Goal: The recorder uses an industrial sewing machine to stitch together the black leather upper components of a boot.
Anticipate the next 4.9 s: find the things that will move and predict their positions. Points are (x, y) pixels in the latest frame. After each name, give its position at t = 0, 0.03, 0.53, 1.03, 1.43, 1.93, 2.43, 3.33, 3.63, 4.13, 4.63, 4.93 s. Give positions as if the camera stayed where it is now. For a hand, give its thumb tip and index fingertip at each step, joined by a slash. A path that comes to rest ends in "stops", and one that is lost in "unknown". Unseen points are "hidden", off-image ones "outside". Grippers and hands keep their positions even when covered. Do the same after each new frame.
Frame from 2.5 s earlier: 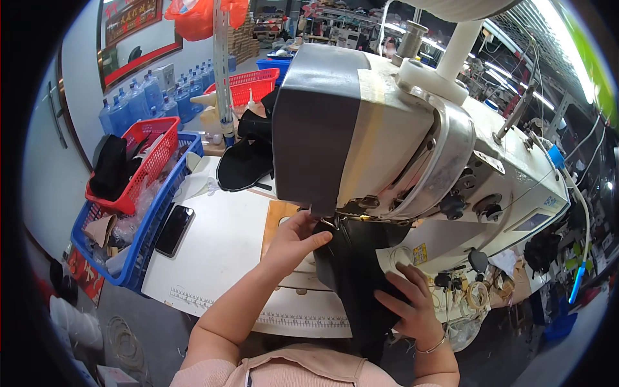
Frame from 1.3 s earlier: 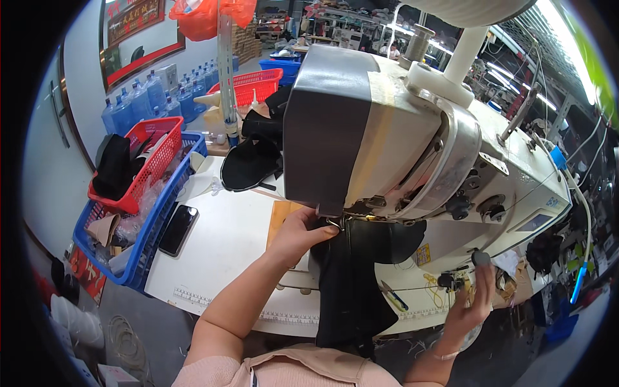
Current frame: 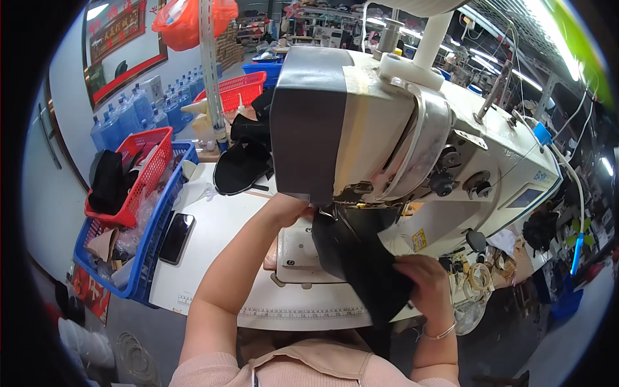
black leather boot upper: (362, 257) (366, 258) (378, 238) (381, 238) (381, 239) (381, 238) (379, 239) (370, 258) (367, 264) (354, 264) stops
left hand: (327, 197)/(329, 189) (326, 200)/(329, 191) (322, 215)/(323, 211) (321, 217)/(323, 210) (321, 216)/(322, 209) (321, 215)/(322, 210) (328, 222)/(323, 212) (335, 281)/(351, 257) (336, 280)/(351, 249) (328, 285)/(349, 257) (323, 283)/(348, 253) (327, 278)/(347, 246)
right hand: (412, 279)/(399, 267) (415, 274)/(404, 264) (412, 226)/(409, 219) (413, 228)/(409, 218) (483, 252)/(486, 245) (474, 251)/(477, 243) (423, 249)/(418, 234) (401, 300)/(395, 292) (391, 310)/(384, 296) (381, 309)/(365, 297) (379, 307)/(364, 295) (378, 303)/(363, 291)

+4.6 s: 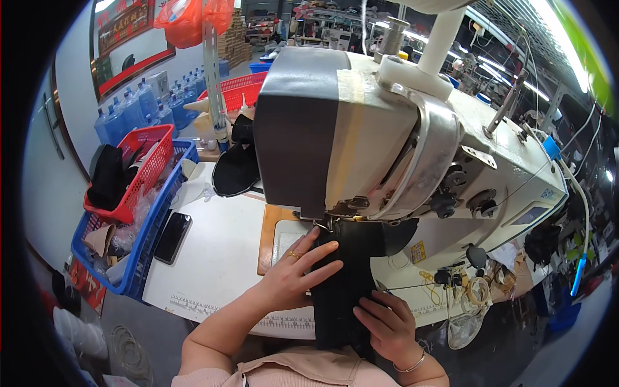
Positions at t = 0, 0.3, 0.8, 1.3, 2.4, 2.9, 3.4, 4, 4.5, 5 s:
black leather boot upper: (347, 275) (346, 273) (350, 275) (341, 293) (230, 316) (254, 336) (263, 334) (264, 334) (264, 335) (269, 335)
small thread snips: (381, 286) (381, 286) (389, 296) (398, 298) (239, 314) (217, 311) (205, 311) (210, 308) stops
left hand: (316, 292)/(342, 264) (321, 287)/(342, 258) (316, 290)/(342, 256) (307, 312)/(328, 301) (226, 254)/(225, 247) (224, 333)/(230, 310) (242, 333)/(246, 310) (245, 328)/(250, 306) stops
right hand: (372, 320)/(357, 308) (371, 317)/(356, 304) (390, 313)/(395, 302) (404, 309)/(405, 299) (273, 315)/(274, 278) (265, 318)/(253, 295) (269, 310)/(252, 290) (269, 306)/(252, 287) (272, 304)/(258, 289) (273, 305)/(256, 289)

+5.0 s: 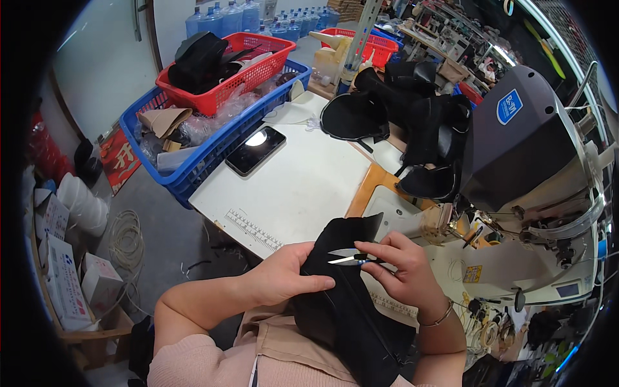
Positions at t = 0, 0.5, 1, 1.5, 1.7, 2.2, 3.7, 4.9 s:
black leather boot upper: (346, 297) (346, 296) (346, 296) (345, 297) (345, 296) (345, 297) (341, 290) (334, 220)
small thread snips: (354, 257) (356, 254) (360, 253) (351, 256) (348, 257) (348, 258) (372, 220) (366, 264)
left hand: (333, 283)/(339, 259) (333, 281)/(341, 257) (333, 281)/(342, 256) (333, 281)/(340, 258) (332, 281)/(340, 258) (332, 281)/(340, 259) (312, 268)/(323, 245) (321, 256)/(340, 253)
right hand: (366, 268)/(360, 245) (368, 263)/(364, 241) (371, 261)/(366, 240) (361, 264)/(354, 242) (357, 265)/(350, 246) (362, 267)/(355, 247) (376, 233)/(379, 219) (362, 272)/(370, 257)

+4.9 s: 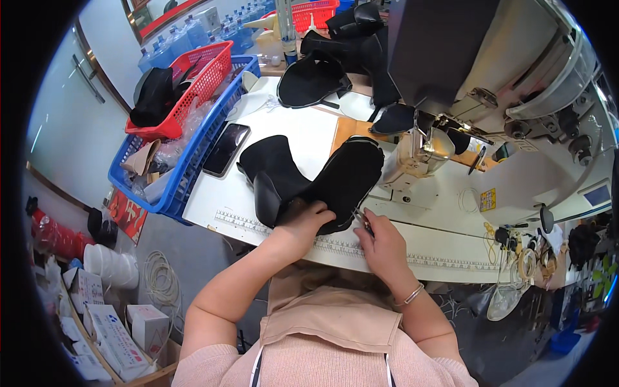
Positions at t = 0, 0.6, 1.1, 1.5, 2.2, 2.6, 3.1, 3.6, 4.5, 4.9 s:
black leather boot upper: (311, 186) (314, 181) (314, 185) (314, 186) (314, 184) (313, 182) (312, 181) (313, 188) (120, 55) (171, 65)
small thread snips: (363, 221) (337, 229) (335, 235) (334, 235) (328, 229) (328, 225) (328, 224) (369, 237) (395, 247) (425, 251)
left hand: (314, 227)/(332, 217) (317, 225)/(321, 221) (313, 231)/(315, 227) (314, 229)/(316, 226) (317, 227)/(318, 222) (319, 227)/(318, 221) (319, 228)/(320, 220) (293, 256)/(302, 253) (135, 91)/(117, 96) (199, 117)/(181, 104)
right hand: (361, 231)/(365, 213) (337, 239)/(344, 225) (339, 245)/(344, 232) (338, 245)/(344, 233) (330, 237)/(340, 236) (325, 233)/(336, 231) (325, 230)/(335, 228) (366, 243)/(377, 238) (390, 251)/(400, 244) (418, 253)/(429, 247)

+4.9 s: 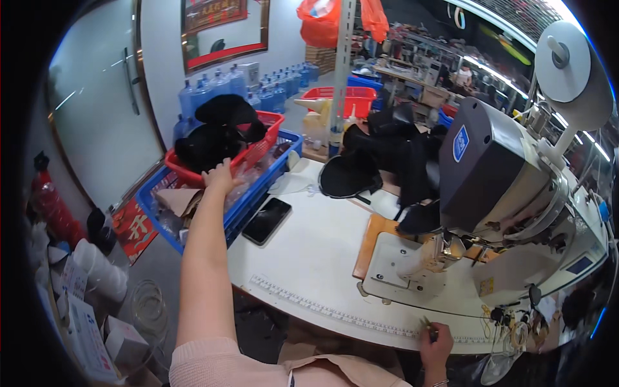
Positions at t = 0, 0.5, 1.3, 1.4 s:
small thread snips: (429, 329) (453, 326) stops
left hand: (242, 180)/(227, 160) (311, 205)/(309, 188) (219, 138)/(204, 138) (201, 138)/(182, 142)
right hand: (423, 331)/(433, 326) (448, 326)/(456, 324) stops

